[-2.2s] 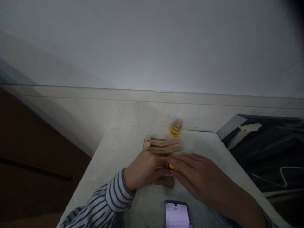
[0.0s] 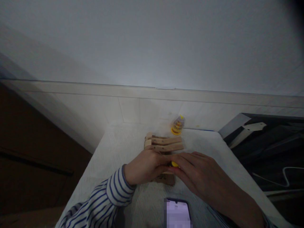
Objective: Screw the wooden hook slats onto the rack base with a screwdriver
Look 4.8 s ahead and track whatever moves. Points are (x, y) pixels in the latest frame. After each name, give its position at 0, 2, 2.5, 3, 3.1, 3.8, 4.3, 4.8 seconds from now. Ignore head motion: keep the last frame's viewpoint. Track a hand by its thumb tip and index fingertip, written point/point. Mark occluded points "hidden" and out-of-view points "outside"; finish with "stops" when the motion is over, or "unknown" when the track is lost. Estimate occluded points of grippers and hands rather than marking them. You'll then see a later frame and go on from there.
yellow and black screwdriver: (174, 164) hidden hidden hidden hidden (168, 162) (164, 156) (164, 159)
left hand: (178, 172)/(178, 173) (150, 165)/(148, 170) (147, 169)/(148, 172) (146, 169)/(148, 173) (145, 168)/(147, 173) (147, 165)/(147, 173) (147, 162)/(147, 170) (149, 163)/(148, 169)

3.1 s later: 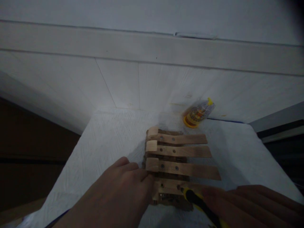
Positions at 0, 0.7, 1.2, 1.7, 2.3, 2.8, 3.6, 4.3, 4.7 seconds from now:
yellow and black screwdriver: hidden (199, 213) (193, 205) (189, 205) (186, 206) (198, 220) (204, 212) (197, 207) (198, 203)
left hand: (145, 190)/(149, 200) (148, 190)/(148, 207) (149, 186)/(148, 201) (152, 187)/(150, 199) (147, 188)/(145, 203) (149, 187)/(145, 199) (148, 188)/(144, 201) (151, 189)/(145, 200) (151, 189)/(145, 199)

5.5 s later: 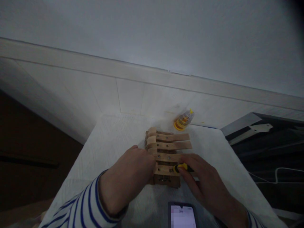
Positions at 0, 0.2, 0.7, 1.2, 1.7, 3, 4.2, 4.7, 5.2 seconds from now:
right hand: (181, 170)/(177, 162) (184, 174)/(177, 159) (184, 176)/(176, 166) (181, 174)/(176, 167) (180, 176)/(173, 165) (184, 177)/(179, 165) (183, 174)/(175, 160) (182, 178)/(177, 166) (182, 176)/(177, 166)

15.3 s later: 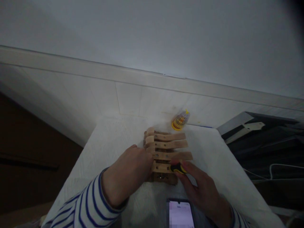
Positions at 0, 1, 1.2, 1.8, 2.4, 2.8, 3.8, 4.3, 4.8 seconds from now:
left hand: (152, 166)/(147, 171) (151, 166)/(146, 171) (153, 166)/(149, 169) (155, 166)/(147, 171) (155, 166)/(149, 172) (155, 165)/(152, 168) (151, 166)/(148, 170) (149, 166)/(146, 170) (151, 167)/(151, 165)
right hand: (180, 175)/(174, 164) (182, 173)/(177, 159) (181, 173)/(175, 162) (178, 172)/(173, 166) (181, 176)/(181, 162) (181, 174)/(177, 162) (179, 172)/(177, 160) (180, 176)/(174, 166) (179, 171)/(174, 160)

